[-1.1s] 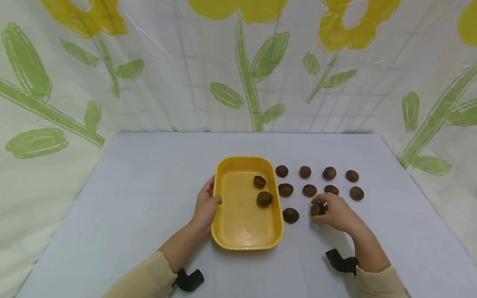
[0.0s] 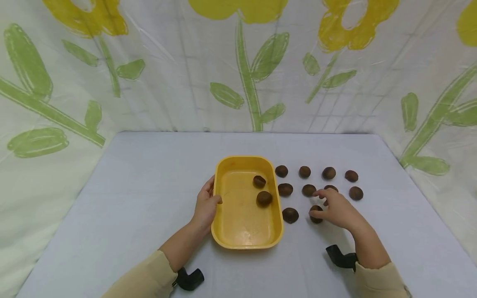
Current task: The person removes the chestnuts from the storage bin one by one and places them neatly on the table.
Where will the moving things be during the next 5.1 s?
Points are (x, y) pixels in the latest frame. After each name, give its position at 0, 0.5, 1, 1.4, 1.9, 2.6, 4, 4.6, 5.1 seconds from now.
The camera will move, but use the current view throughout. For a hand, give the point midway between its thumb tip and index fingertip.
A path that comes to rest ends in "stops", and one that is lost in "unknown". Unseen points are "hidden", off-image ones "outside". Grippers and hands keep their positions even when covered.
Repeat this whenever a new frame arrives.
brown chestnut: (264, 199) (264, 199) (264, 199) (255, 197) (244, 194) (254, 184) (342, 208) stops
right hand: (309, 206) (287, 179) (247, 182) (241, 193) (241, 201) (245, 187) (334, 209) stops

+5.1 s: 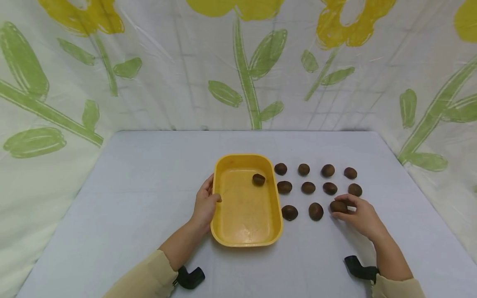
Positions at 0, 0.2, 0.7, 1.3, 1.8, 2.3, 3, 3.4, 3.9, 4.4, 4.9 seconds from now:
brown chestnut: (259, 180) (259, 180) (259, 180) (259, 180) (259, 180) (259, 180) (259, 180) (252, 179) (244, 178) (251, 172) (287, 173)
right hand: (331, 208) (332, 208) (331, 208) (331, 207) (332, 199) (314, 172) (249, 163) (241, 171) (238, 183) (242, 173) (279, 175)

